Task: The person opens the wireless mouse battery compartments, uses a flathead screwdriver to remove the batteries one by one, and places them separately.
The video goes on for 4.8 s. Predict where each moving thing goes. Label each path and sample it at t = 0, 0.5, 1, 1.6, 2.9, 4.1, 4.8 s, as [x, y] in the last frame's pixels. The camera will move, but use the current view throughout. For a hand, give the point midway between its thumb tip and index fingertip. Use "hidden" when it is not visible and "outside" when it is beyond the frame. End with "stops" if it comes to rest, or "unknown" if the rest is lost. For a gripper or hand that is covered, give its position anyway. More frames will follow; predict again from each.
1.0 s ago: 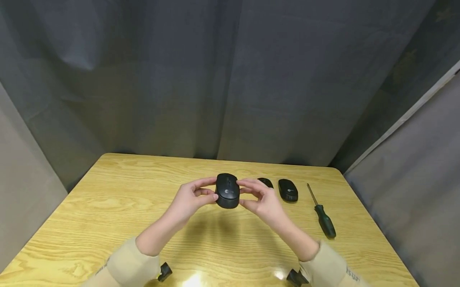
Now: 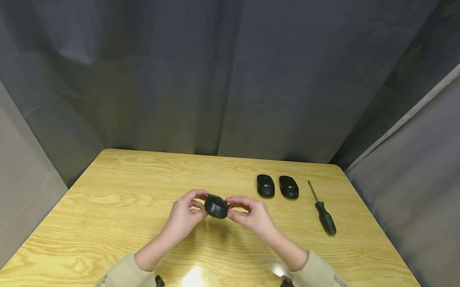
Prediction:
black battery cover: hidden hidden [220, 190] [222, 191] [236, 207] [234, 205] [235, 203]
right hand: [233, 206] [234, 204] [236, 198] [237, 197] [237, 202] [232, 203] [242, 196]

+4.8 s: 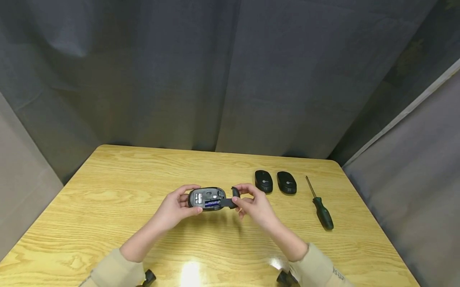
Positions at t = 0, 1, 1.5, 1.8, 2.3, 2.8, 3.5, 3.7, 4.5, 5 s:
black wireless mouse: [207, 199] [195, 194] [195, 194] [196, 193] [193, 192] [192, 192] [190, 191] stops
black battery cover: [233, 200] [227, 190] [226, 192] stops
blue battery: [212, 203] [200, 198] [201, 198] [201, 197] [198, 196] [196, 195] [194, 194] stops
left hand: [209, 197] [196, 192] [198, 192] [198, 191] [196, 190] [194, 189] [192, 189] stops
right hand: [240, 193] [236, 184] [234, 185] [233, 187] [235, 187] [240, 183] [271, 176] [283, 176] [316, 186] [320, 197]

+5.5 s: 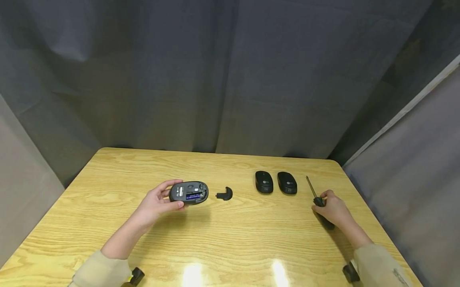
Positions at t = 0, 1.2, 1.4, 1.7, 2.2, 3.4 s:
black wireless mouse: [189, 193] [188, 192] [188, 192] [188, 192] [190, 192] [201, 189]
green-handled flathead screwdriver: [320, 205] [326, 191] [323, 186] [317, 185] [306, 182] [280, 192]
blue battery: [194, 196] [193, 196] [193, 196] [194, 196] [196, 195] [206, 193]
left hand: [191, 191] [190, 191] [190, 191] [191, 190] [192, 190] [202, 187]
right hand: [322, 200] [330, 190] [328, 187] [322, 185] [314, 184] [290, 195]

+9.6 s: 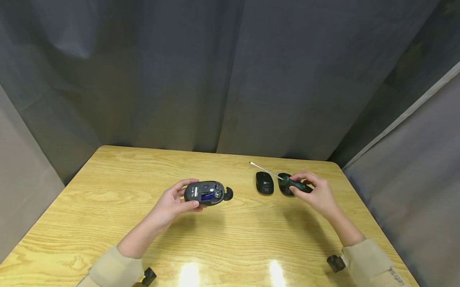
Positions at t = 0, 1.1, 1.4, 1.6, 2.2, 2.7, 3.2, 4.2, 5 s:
green-handled flathead screwdriver: [286, 182] [310, 183] [313, 185] [313, 187] [314, 190] stops
right hand: [296, 183] [317, 184] [320, 186] [320, 187] [320, 189] [321, 185] [313, 176] [278, 173] [238, 193]

